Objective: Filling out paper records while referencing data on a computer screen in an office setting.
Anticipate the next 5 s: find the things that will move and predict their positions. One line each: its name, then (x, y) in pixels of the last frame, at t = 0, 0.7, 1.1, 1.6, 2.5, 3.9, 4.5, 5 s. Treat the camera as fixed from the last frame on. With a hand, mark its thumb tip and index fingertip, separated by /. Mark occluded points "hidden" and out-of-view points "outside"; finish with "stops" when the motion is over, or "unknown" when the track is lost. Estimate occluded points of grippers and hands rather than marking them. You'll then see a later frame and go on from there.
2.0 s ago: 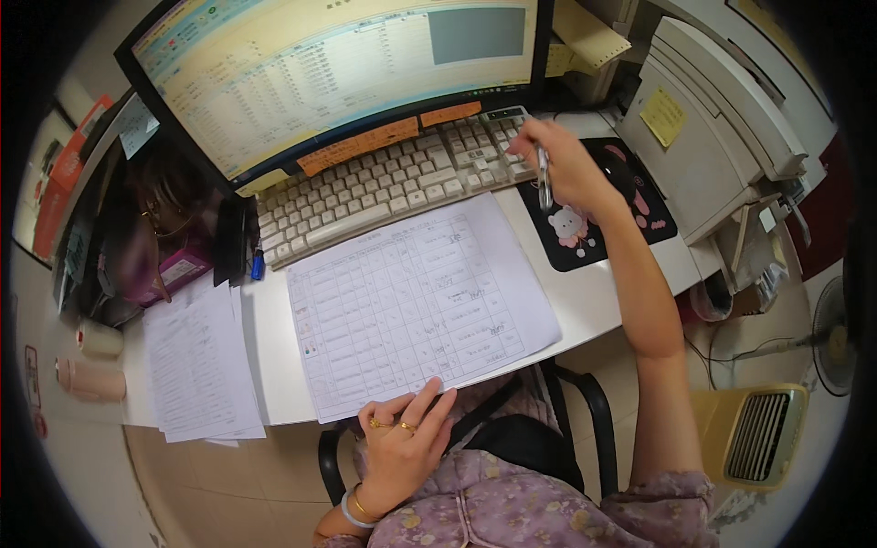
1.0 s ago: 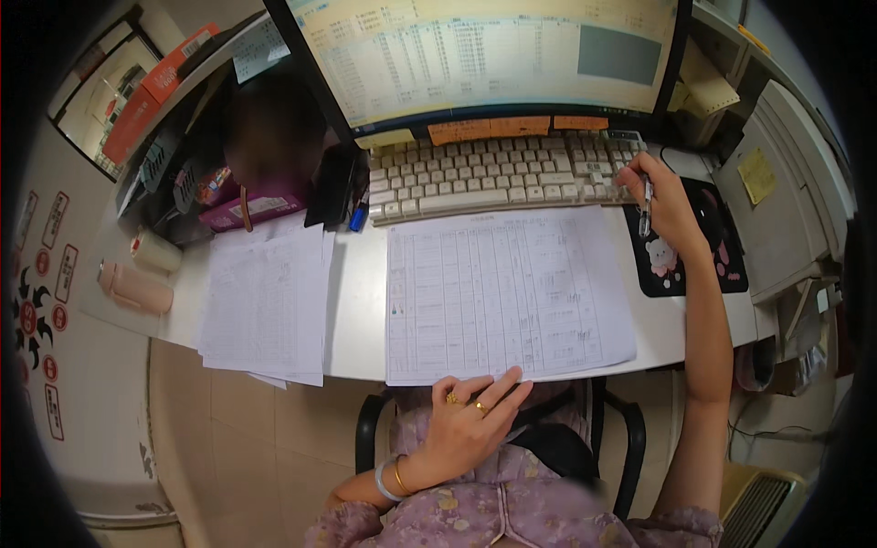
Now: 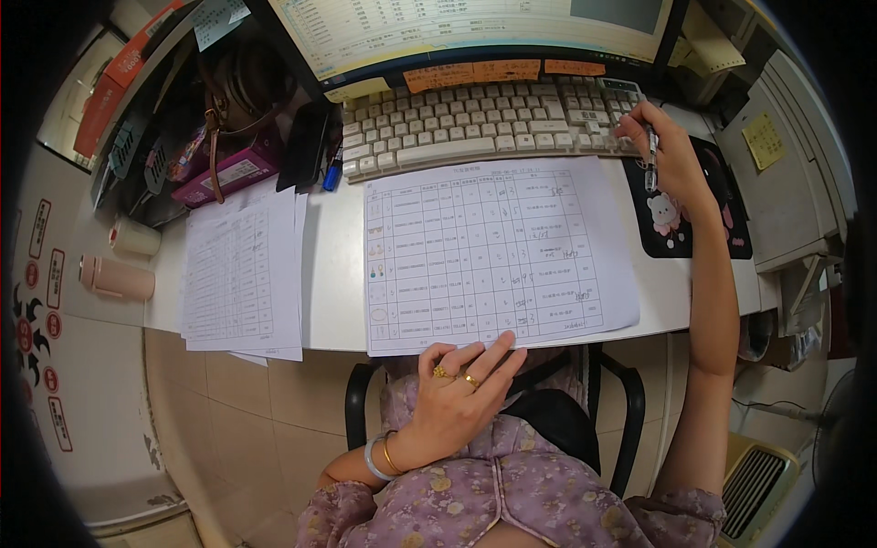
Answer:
clear pen with black grip: (651, 159) (650, 162) (606, 245) (594, 259) (609, 243) (645, 172) stops
right hand: (619, 121)/(624, 129) (614, 120)/(623, 127) (532, 259)/(541, 268) (525, 284)/(554, 288) (538, 251)/(560, 271) (586, 147)/(590, 147) (589, 147)/(592, 148) (594, 141)/(596, 143)

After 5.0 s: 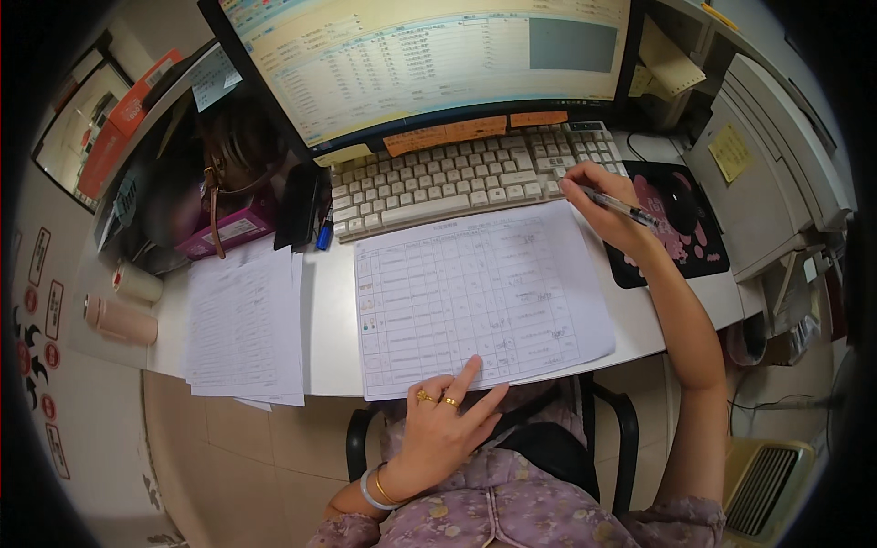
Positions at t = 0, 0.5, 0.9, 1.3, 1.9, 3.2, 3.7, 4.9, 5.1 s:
clear pen with black grip: (612, 204) (621, 196) (654, 180) (626, 186) (620, 194) (618, 209) (609, 212) stops
left hand: (486, 418)/(501, 387) (484, 421)/(499, 383) (486, 417)/(503, 371) (480, 413)/(494, 375) (481, 411)/(496, 375) (489, 408)/(505, 370) (484, 408)/(495, 369) (491, 407)/(501, 367) (488, 404)/(502, 363)
right hand: (561, 185)/(564, 186) (565, 175)/(568, 175) (607, 142)/(599, 150) (602, 148)/(610, 149) (592, 157)/(604, 158) (580, 170)/(584, 166) (578, 168)/(579, 163) (570, 181)/(572, 172) (571, 176)/(574, 168)

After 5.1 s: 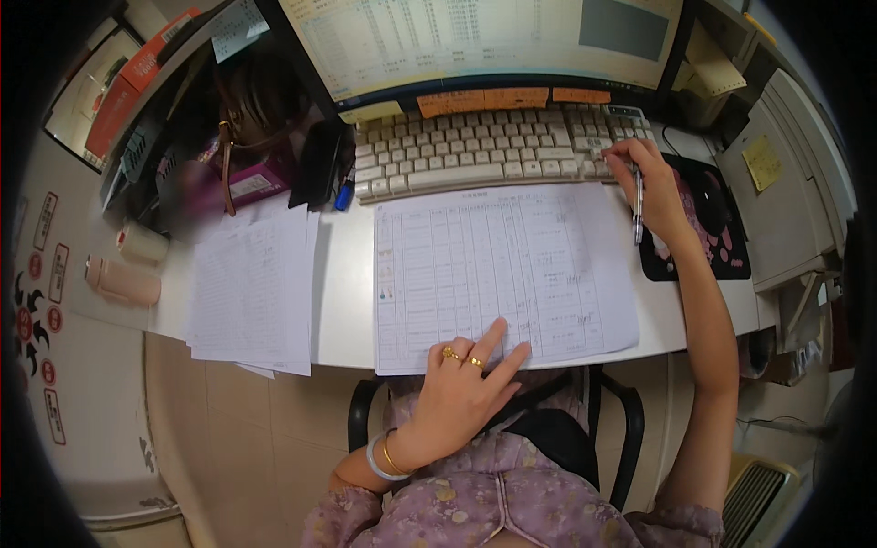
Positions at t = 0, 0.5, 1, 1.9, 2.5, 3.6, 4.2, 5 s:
clear pen with black grip: (639, 203) (641, 205) (670, 178) (644, 204) (646, 203) (645, 203) (646, 202) (626, 214)
left hand: (503, 388)/(523, 348) (504, 391)/(526, 349) (498, 392)/(520, 349) (505, 388)/(524, 344) (510, 390)/(531, 346) (519, 389)/(519, 328) (519, 371)/(513, 317) (515, 370)/(512, 317)
right hand: (607, 162)/(611, 155) (607, 163)/(611, 156) (653, 136)/(657, 149) (615, 155)/(620, 154) (613, 159)/(618, 155) (611, 156)/(617, 153) (612, 154)/(617, 152) (598, 168)/(605, 162)

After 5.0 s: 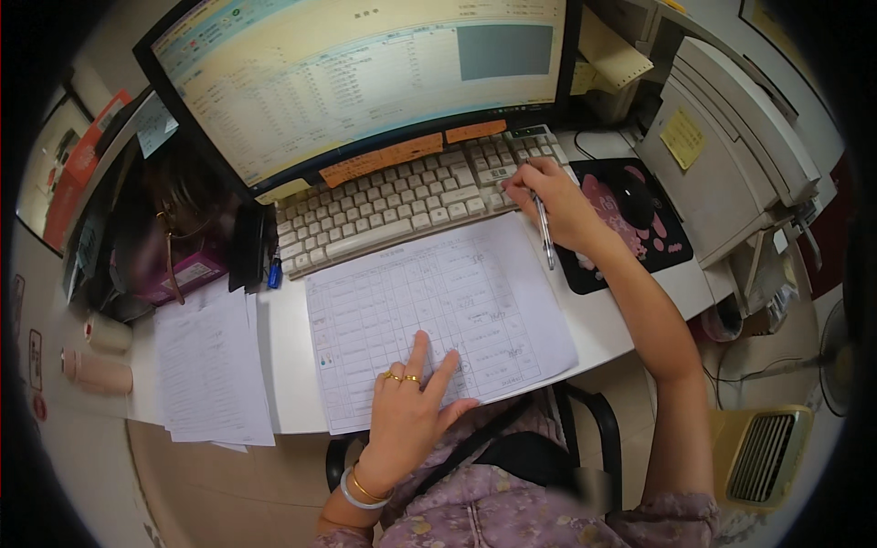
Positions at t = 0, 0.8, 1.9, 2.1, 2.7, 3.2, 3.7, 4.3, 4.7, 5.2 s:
clear pen with black grip: (544, 230) (558, 217) (565, 210) (587, 181) (539, 230) (558, 215) (560, 214) (559, 217) stops
left hand: (464, 405)/(447, 357) (470, 398)/(454, 353) (466, 402)/(452, 355) (456, 405)/(442, 360) (461, 403)/(445, 357) (468, 399)/(452, 354) (470, 400)/(453, 354) (468, 402)/(453, 355) (465, 396)/(450, 350) (461, 386)/(452, 340)
right hand: (506, 192)/(513, 184) (518, 182)/(524, 176) (525, 173)/(532, 169) (558, 143)/(563, 153) (503, 196)/(508, 188) (519, 180)/(528, 175) (520, 179)/(527, 175) (518, 181)/(526, 175) (514, 186)/(522, 180) (513, 188)/(521, 183)

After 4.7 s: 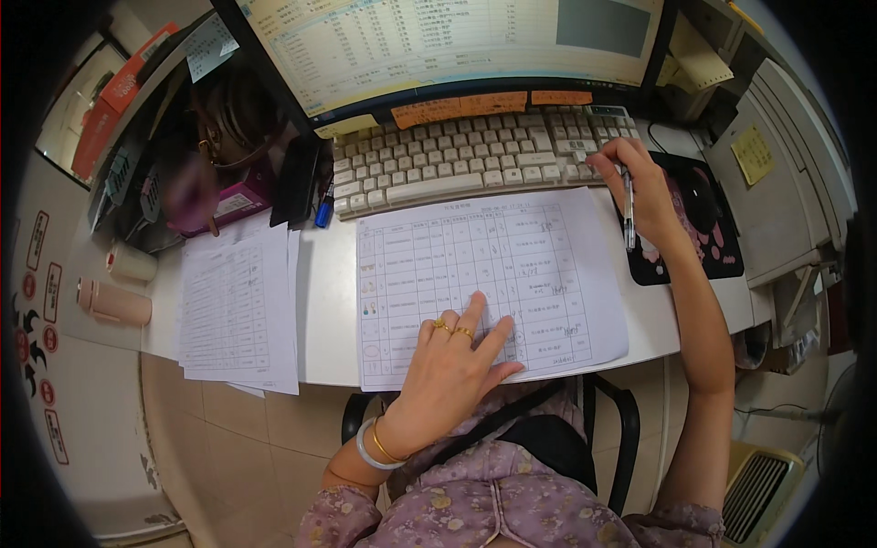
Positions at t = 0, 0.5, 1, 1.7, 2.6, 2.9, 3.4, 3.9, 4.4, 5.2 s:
clear pen with black grip: (629, 207) (629, 212) (627, 211) (626, 208) (627, 209) (662, 186) (646, 183) (627, 209) (621, 232) (621, 211)
paper form with full-page table: (476, 289) (476, 289) (476, 289) (476, 289) (476, 289) (476, 289) (476, 289) (476, 289) (482, 286) (214, 227)
left hand: (508, 371)/(504, 320) (506, 359)/(507, 310) (510, 358)/(507, 303) (513, 358)/(508, 303) (510, 357)/(508, 304) (506, 360)/(506, 307) (503, 357)/(497, 305) (500, 388)/(501, 324) (479, 370)/(489, 345) (222, 368)/(207, 356)
right hand: (591, 164)/(598, 160) (590, 166)/(598, 162) (591, 169)/(599, 166) (590, 169)/(596, 166) (592, 164)/(596, 161) (632, 136)/(634, 147) (630, 142)/(640, 152) (591, 162)/(601, 159) (587, 221)/(612, 220) (574, 198)/(589, 209)

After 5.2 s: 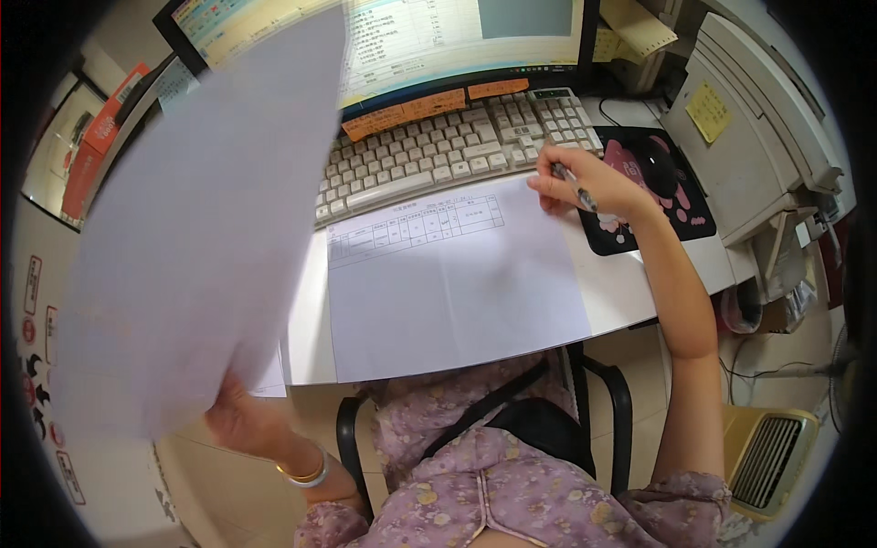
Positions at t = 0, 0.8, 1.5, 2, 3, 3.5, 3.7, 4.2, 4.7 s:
clear pen with black grip: (574, 186) (577, 204) (607, 149) (612, 155) stops
paper form with full-page table: (199, 247) (236, 318) (229, 319) stops
left hand: (214, 373)/(201, 363) (221, 396)/(218, 364) (255, 396)/(224, 367) (452, 380)/(443, 330) (464, 371)/(452, 333) stops
right hand: (524, 180)/(543, 190) (529, 205)/(537, 200) (584, 119)/(591, 128) (581, 128)/(591, 132) stops

